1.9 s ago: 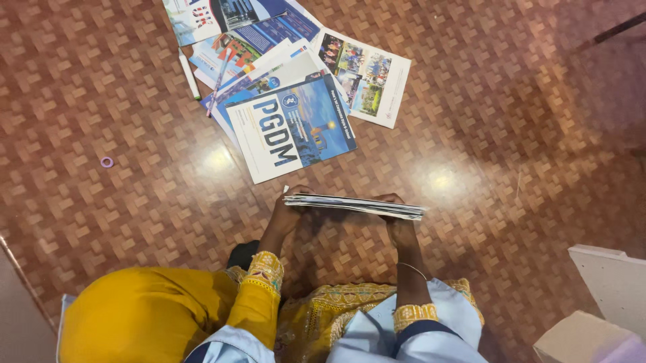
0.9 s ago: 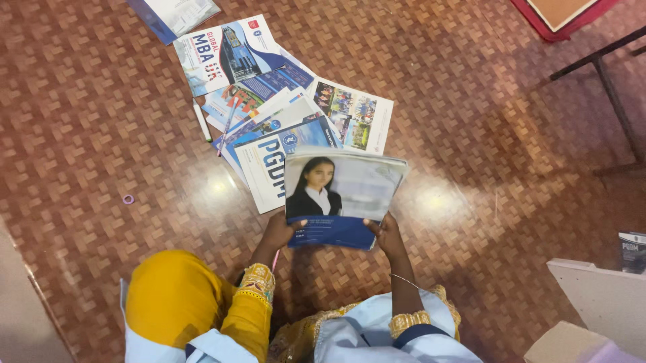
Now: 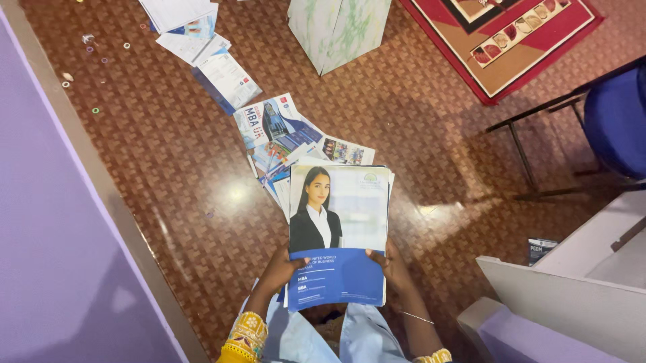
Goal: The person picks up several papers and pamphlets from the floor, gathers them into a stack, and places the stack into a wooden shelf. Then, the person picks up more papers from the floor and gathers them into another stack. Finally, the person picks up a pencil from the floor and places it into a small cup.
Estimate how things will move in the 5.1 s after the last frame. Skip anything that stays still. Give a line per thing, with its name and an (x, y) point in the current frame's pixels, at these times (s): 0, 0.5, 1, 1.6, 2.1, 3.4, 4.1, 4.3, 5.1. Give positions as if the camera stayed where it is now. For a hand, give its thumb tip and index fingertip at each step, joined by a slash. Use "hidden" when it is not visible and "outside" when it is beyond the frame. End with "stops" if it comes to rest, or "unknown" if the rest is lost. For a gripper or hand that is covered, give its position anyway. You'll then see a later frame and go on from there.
stack of brochures with businesswoman cover: (339, 236) (304, 231) (260, 190) (224, 156) (172, 121) outside outside outside outside
left hand: (307, 259)/(305, 244) (271, 258)/(269, 234) (235, 229)/(229, 207) (213, 202)/(206, 191) (165, 167)/(157, 158) outside outside outside outside
right hand: (367, 248)/(369, 234) (335, 242)/(335, 218) (300, 180)/(293, 161) (259, 133)/(253, 120) (202, 95)/(196, 78) outside outside outside outside

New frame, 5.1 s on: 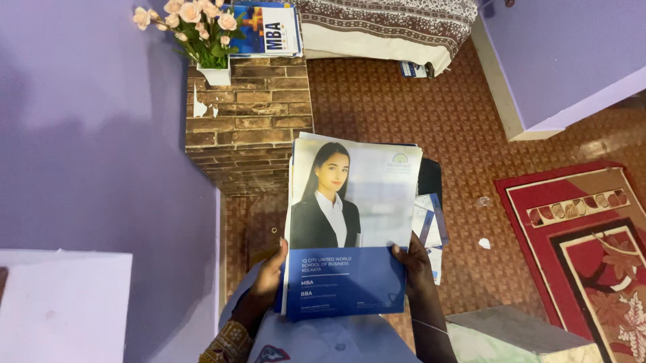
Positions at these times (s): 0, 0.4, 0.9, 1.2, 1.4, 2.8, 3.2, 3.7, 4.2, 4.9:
stack of brochures with businesswoman cover: (350, 228) (392, 152) (399, 73) (385, 5) outside outside outside outside outside outside
left hand: (281, 242)/(306, 251) (332, 163)/(347, 169) (364, 82)/(366, 88) (361, 17)/(358, 23) outside/(358, 0) outside outside outside outside outside
right hand: (394, 247)/(392, 228) (430, 164)/(428, 151) (436, 70)/(434, 64) outside outside outside outside outside outside outside

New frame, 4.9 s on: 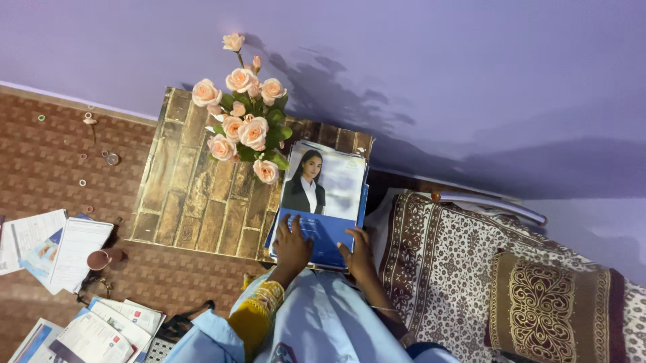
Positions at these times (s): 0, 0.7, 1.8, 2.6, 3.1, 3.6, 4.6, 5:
stack of brochures with businesswoman cover: (321, 205) (325, 287) (325, 287) hidden hidden hidden hidden hidden
left hand: (311, 241)/(294, 218) (314, 314)/(309, 301) outside outside outside outside outside outside
right hand: (340, 245)/(349, 231) (337, 332)/(328, 315) outside outside outside outside outside outside

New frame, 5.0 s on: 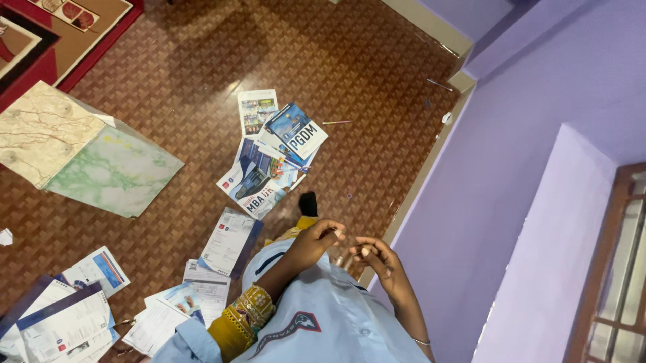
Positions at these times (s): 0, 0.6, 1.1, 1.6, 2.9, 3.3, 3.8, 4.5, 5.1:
PGDM brochure bundle: (296, 131) (296, 131) (296, 131) (296, 131) (232, 104) (238, 111) (237, 117) (231, 105) (235, 113)
left hand: (337, 233)/(342, 226) (340, 131)/(340, 129) (338, 69)/(335, 69) (337, 38)/(331, 42) (221, 121)/(221, 125) (226, 123)/(216, 128) (223, 116)/(218, 120) (210, 114)/(205, 113) (211, 127)/(206, 129)
right hand: (364, 248)/(357, 239) (379, 128)/(371, 129) (367, 47)/(358, 54) (331, 21)/(323, 30) (229, 83)/(231, 84) (238, 93)/(239, 84) (235, 98)/(236, 90) (224, 87)/(221, 85) (229, 102)/(227, 102)

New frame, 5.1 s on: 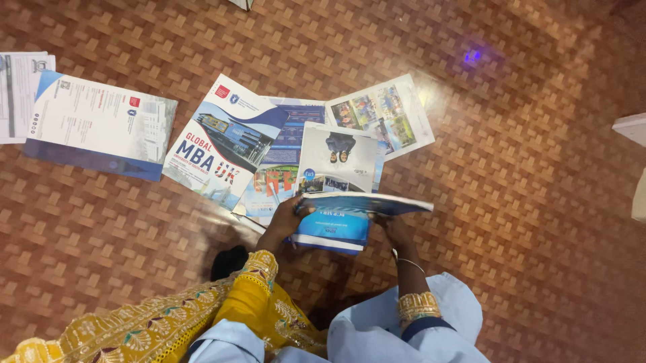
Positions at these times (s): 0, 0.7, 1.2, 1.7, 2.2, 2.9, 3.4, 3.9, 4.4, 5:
PGDM brochure bundle: (363, 204) (284, 215) (271, 208) (265, 197) (271, 190) (284, 169) (291, 181) (250, 177) (168, 160) (195, 180)
blue and white PGP MBA brochure: (336, 182) (340, 179) (349, 175) (322, 225) (270, 209) (277, 183) (293, 179) (255, 180) (176, 159) (200, 181)
blue flyers with red building picture: (329, 245) (329, 245) (329, 245) (329, 245) (329, 245) (329, 245) (329, 245) (329, 245) (281, 146) (281, 147)
left hand: (314, 208)/(310, 197) (258, 223)/(253, 214) (246, 220)/(239, 209) (239, 202)/(238, 192) (245, 201)/(245, 195) (245, 195)/(247, 181) (251, 180)/(258, 164) (225, 179)/(222, 170) (148, 170)/(146, 161) (169, 185)/(170, 180)
right hand: (371, 215)/(371, 208) (351, 215)/(372, 203) (377, 205)/(387, 189) (370, 171)/(355, 170) (262, 173)/(260, 168) (306, 193)/(311, 182) (319, 177)/(312, 171) (296, 184)/(294, 183) (305, 183)/(332, 169) (301, 178)/(315, 168)

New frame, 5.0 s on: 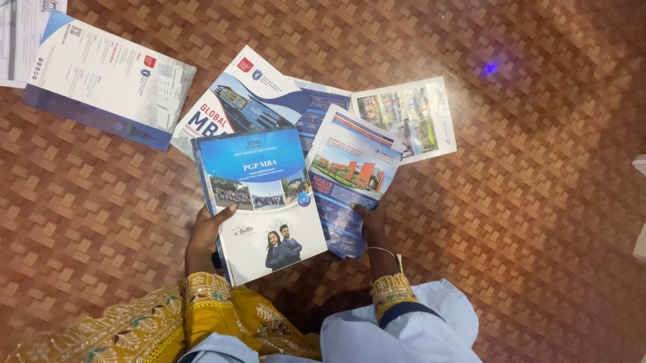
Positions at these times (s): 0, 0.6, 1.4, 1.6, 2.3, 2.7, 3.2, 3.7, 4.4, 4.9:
PGDM brochure bundle: (257, 204) (293, 203) hidden hidden hidden hidden hidden hidden hidden hidden
blue and white PGP MBA brochure: (262, 206) (296, 206) hidden hidden hidden hidden hidden hidden hidden hidden
blue flyers with red building picture: (349, 184) (418, 195) (382, 241) (403, 242) outside hidden hidden hidden hidden hidden
left hand: (234, 208)/(231, 200) (268, 203)/(266, 194) (332, 234)/(333, 221) (338, 230)/(346, 211) (326, 246)/(328, 221) outside/(339, 320) outside outside unknown
right hand: (351, 204)/(364, 194) (435, 207)/(435, 193) (398, 228)/(401, 214) (411, 216)/(415, 204) (403, 238)/(397, 228) outside/(448, 359) outside unknown

